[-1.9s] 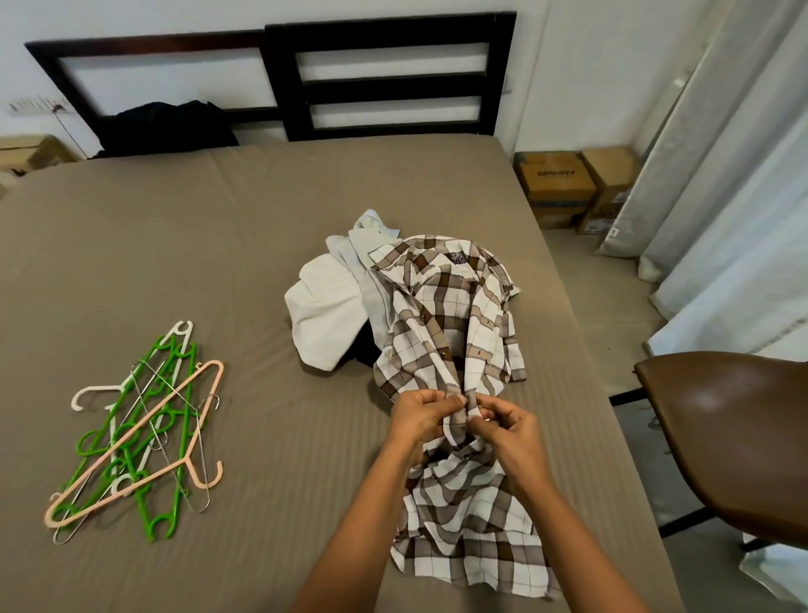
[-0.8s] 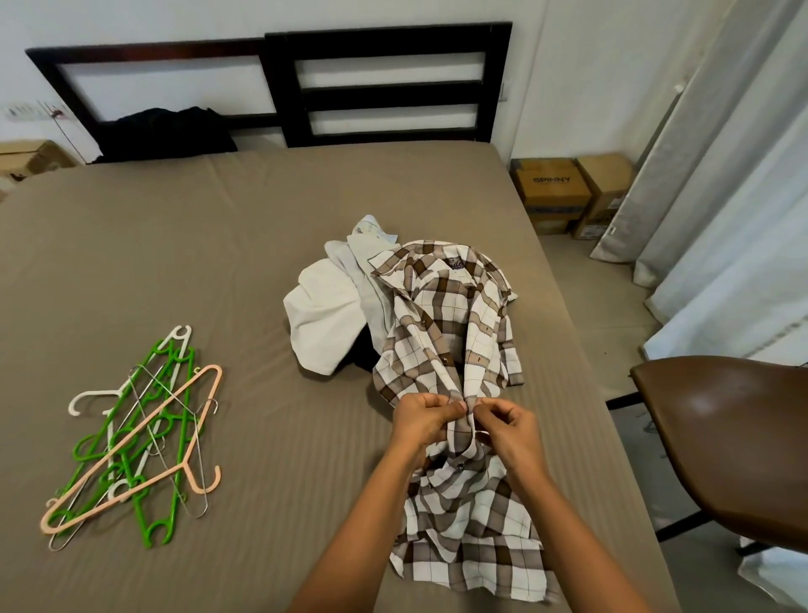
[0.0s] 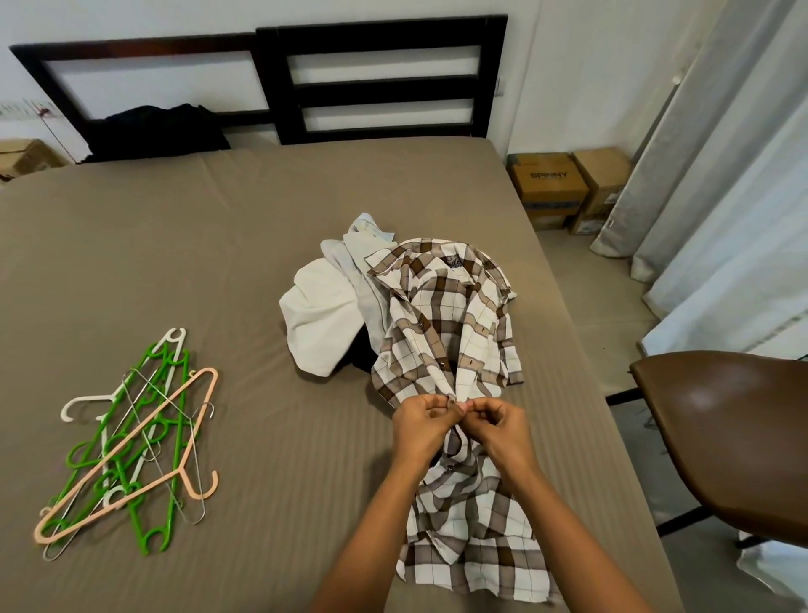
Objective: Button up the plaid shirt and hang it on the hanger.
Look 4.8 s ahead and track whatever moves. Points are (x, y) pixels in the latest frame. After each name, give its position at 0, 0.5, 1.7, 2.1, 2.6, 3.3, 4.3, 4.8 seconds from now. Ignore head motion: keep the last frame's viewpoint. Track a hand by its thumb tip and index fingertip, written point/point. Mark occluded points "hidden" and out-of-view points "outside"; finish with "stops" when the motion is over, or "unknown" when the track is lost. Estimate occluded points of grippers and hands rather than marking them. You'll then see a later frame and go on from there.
brown and white plaid shirt: (458, 407) (459, 405) (458, 397) (456, 392) (464, 392) (460, 407) (465, 413) (468, 421)
left hand: (466, 405)/(460, 407) (469, 396)/(461, 408) (452, 398)/(460, 414) (466, 411)/(470, 424) (458, 371)/(456, 384) (456, 378)/(459, 378) (464, 385)/(466, 395) (456, 386)/(458, 397)
right hand: (458, 415)/(458, 410) (461, 405)/(467, 399) (463, 411)/(461, 411) (458, 377)/(469, 381) (481, 373)/(478, 373) (467, 389)/(463, 373) (471, 393)/(470, 389) (470, 385)/(471, 395)

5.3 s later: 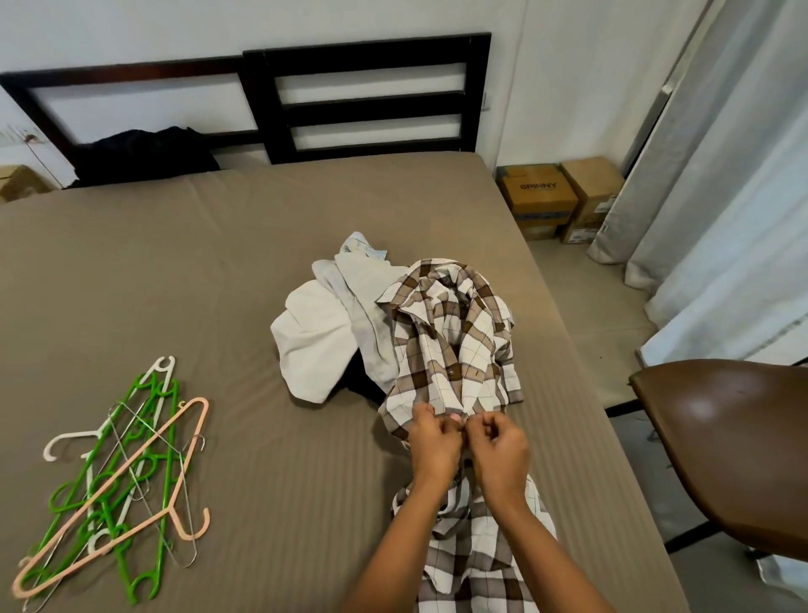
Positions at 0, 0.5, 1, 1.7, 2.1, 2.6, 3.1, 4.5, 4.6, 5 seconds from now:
brown and white plaid shirt: (465, 449) (463, 437) (472, 447) (471, 467) (471, 470) (468, 477) (462, 503) (439, 477) stops
left hand: (452, 418)/(441, 409) (463, 403)/(460, 412) (461, 389)/(458, 390) (472, 409)/(457, 417) (466, 416)/(454, 424) (471, 423)/(456, 440) (452, 461)/(450, 477) (302, 502)/(293, 511) (236, 517)/(219, 520) (188, 542)/(184, 546)
right hand: (470, 416)/(468, 429) (451, 392)/(453, 384) (489, 393)/(493, 388) (473, 417)/(476, 411) (482, 422)/(473, 417) (468, 429)/(469, 435) (469, 473)/(466, 483) (354, 497)/(359, 485) (313, 512)/(315, 504) (217, 526)/(218, 520)

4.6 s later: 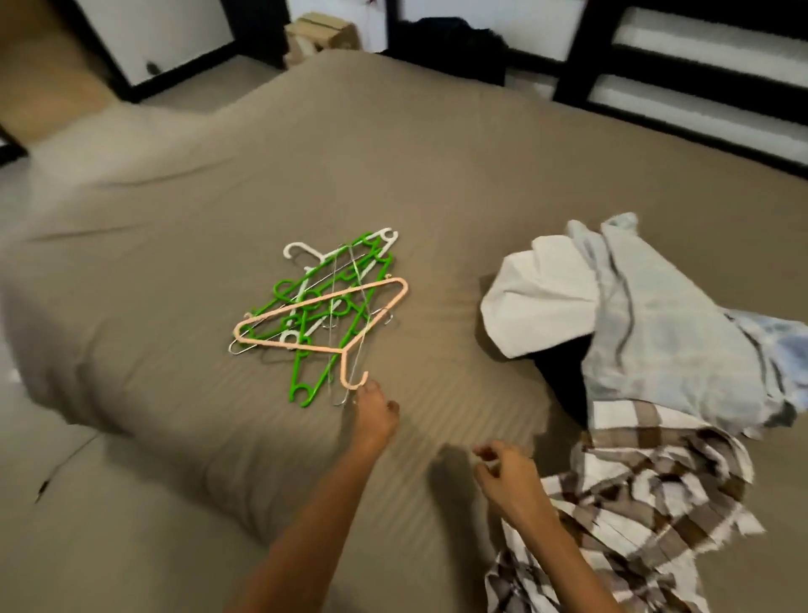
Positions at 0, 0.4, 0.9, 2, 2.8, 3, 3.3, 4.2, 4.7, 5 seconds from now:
brown and white plaid shirt: (625, 525) (625, 525) (625, 525) (625, 525) (625, 583) (622, 581) (648, 593) (642, 587) (652, 600) (625, 581)
metal wire hanger: (348, 325) (348, 317) (400, 339) (507, 399) outside outside outside (801, 525) (704, 482) (678, 467)
peach plastic hanger: (331, 324) (331, 324) (407, 339) (431, 360) stops
left hand: (396, 401)/(379, 392) (344, 388)/(339, 389) (371, 409)/(367, 406) (435, 338)/(404, 286) (647, 465)/(628, 404) (630, 437)/(614, 424) (683, 448)/(644, 440) (634, 396)/(627, 387) (669, 456)/(649, 428) (629, 426)/(600, 418)
right hand: (477, 457)/(477, 449) (379, 397)/(379, 391) (376, 358)/(402, 350) (558, 441)/(524, 415) outside outside outside outside (720, 500)/(711, 516) (782, 513)/(787, 519)

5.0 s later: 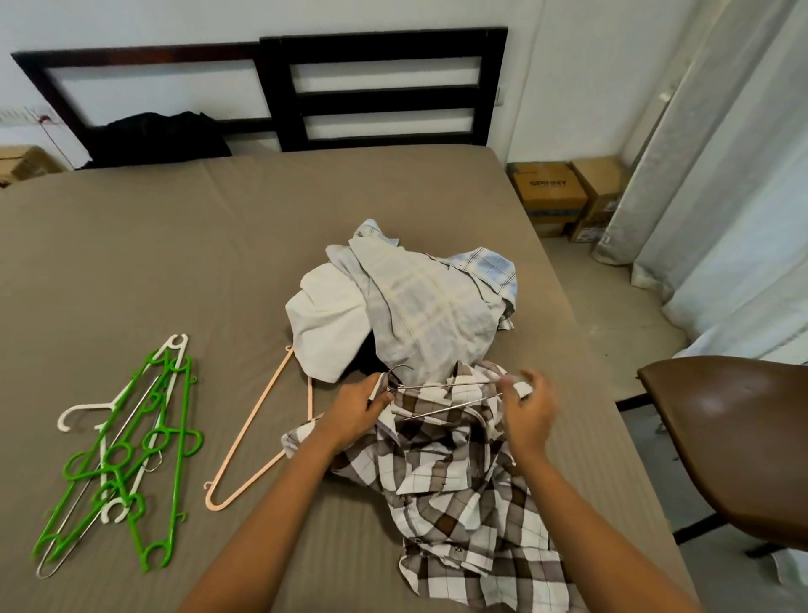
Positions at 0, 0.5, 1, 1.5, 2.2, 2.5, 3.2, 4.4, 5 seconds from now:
brown and white plaid shirt: (465, 487) (455, 482) (469, 477) (460, 421) (451, 365) (447, 366) (448, 371) stops
metal wire hanger: (423, 397) (395, 407) (427, 356) (429, 310) (419, 260) (426, 260) stops
left hand: (393, 388)/(383, 393) (376, 406)/(379, 396) (401, 344)/(397, 345) (395, 301)/(396, 301) (403, 269)/(396, 271) (397, 294)/(392, 302) (427, 305)/(422, 306) (437, 314)/(437, 316) (433, 313)/(439, 322)
right hand: (502, 377)/(513, 377) (505, 422)/(502, 416) (476, 374)/(484, 373) (509, 293)/(523, 314) (456, 312)/(496, 331) (468, 313)/(476, 314) (438, 313)/(440, 309) (448, 321)/(447, 313) (441, 317)/(443, 322)

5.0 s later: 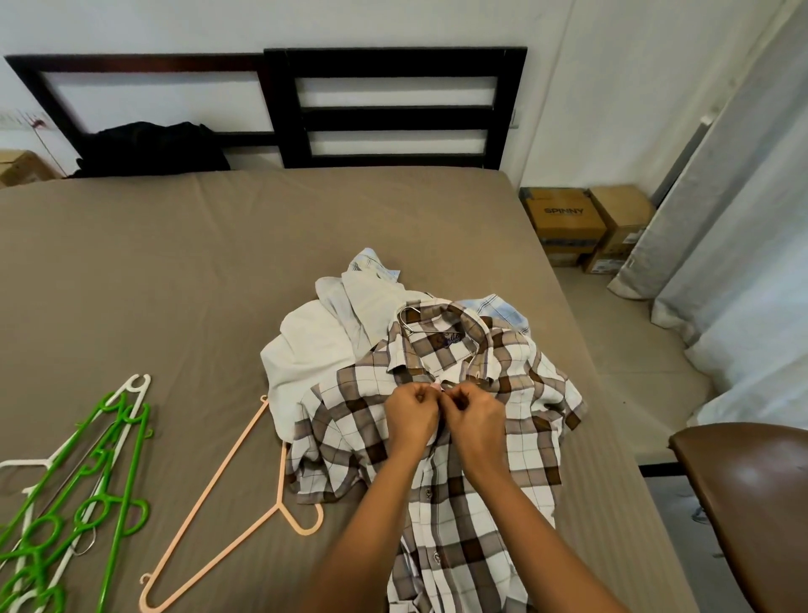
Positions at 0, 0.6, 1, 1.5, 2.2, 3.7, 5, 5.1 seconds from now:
brown and white plaid shirt: (447, 470) (449, 468) (454, 466) (452, 447) (518, 464) hidden hidden hidden
metal wire hanger: (427, 330) (427, 330) (427, 330) (424, 325) (584, 270) hidden hidden hidden
left hand: (432, 384)/(438, 395) (429, 382)/(433, 389) (436, 380)/(441, 389) (374, 364)/(366, 343) (405, 291)/(384, 291) unknown
right hand: (441, 391)/(444, 397) (445, 390)/(445, 388) (449, 396)/(446, 394) (447, 330)/(435, 317) (641, 250)/(628, 240) unknown

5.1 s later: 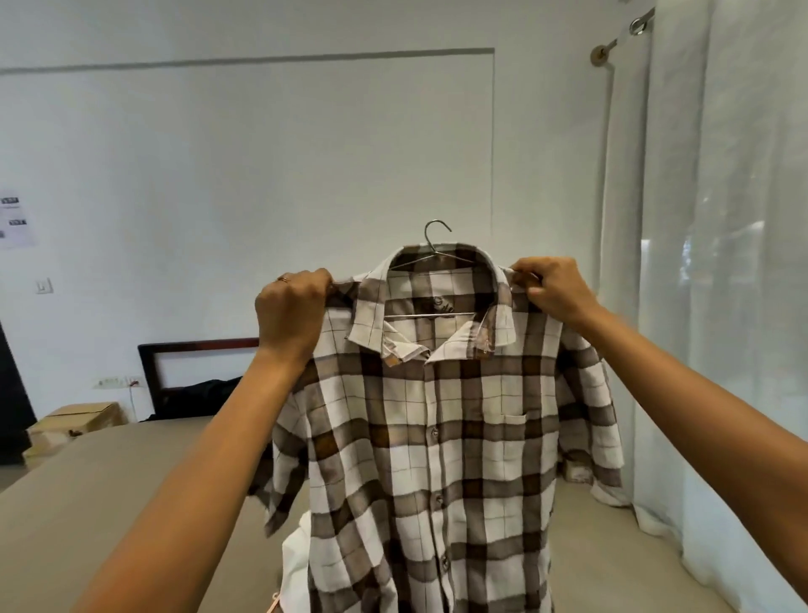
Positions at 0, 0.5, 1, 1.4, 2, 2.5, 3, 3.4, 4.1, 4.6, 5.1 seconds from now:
brown and white plaid shirt: (432, 449) (453, 436) (456, 447) (473, 455) (613, 450) outside hidden hidden hidden hidden hidden
metal wire hanger: (434, 279) (442, 271) (465, 298) (484, 295) (638, 289) hidden hidden hidden hidden hidden hidden
left hand: (316, 297)/(316, 304) (360, 285)/(365, 274) (392, 286)/(395, 292) (406, 283)/(410, 276) (522, 280)/(530, 291) outside unknown
right hand: (519, 278)/(511, 278) (529, 265)/(514, 262) (538, 285)/(529, 282) (566, 300)/(559, 297) (780, 286)/(767, 272) unknown

